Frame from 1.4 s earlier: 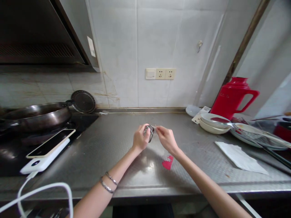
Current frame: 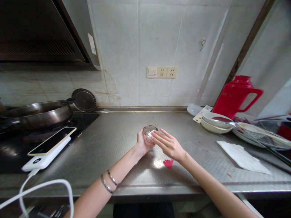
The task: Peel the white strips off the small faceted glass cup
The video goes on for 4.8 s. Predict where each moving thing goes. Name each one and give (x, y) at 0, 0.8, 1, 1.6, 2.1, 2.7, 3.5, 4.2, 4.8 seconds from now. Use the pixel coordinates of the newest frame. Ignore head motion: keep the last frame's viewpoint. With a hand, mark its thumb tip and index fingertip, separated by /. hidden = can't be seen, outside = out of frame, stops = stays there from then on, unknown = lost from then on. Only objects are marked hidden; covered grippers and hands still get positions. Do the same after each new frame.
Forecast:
small faceted glass cup: (150, 134) (152, 135) (152, 135) (151, 132) (150, 130) (151, 127) (153, 128) (150, 127) (148, 126)
small white strip: (151, 134) (155, 127) (155, 136) (163, 121) (154, 126) (159, 122) hidden hidden hidden
right hand: (161, 144)/(150, 139) (160, 133)/(154, 127) (160, 129)/(154, 127) (167, 121)/(162, 120) (155, 127)/(154, 127) (157, 124)/(159, 125) (158, 124)/(156, 125) (157, 125)/(154, 125) (154, 126)/(152, 123)

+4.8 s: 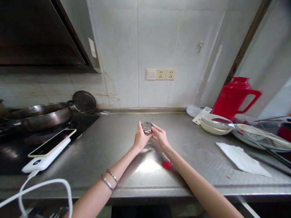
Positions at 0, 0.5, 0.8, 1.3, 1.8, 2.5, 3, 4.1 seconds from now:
left hand: (153, 134)/(141, 120) (156, 136)/(151, 126) (156, 134)/(150, 126) (153, 130)/(143, 124) (153, 132)/(145, 123) (152, 133)/(144, 125) (152, 133)/(144, 123) (152, 135)/(144, 126)
right hand: (152, 128)/(150, 124) (157, 125)/(157, 129) (156, 124)/(153, 127) (156, 126)/(156, 135) (156, 127)/(152, 129) (152, 126)/(152, 129) (152, 125)/(150, 127) (153, 125)/(153, 130)

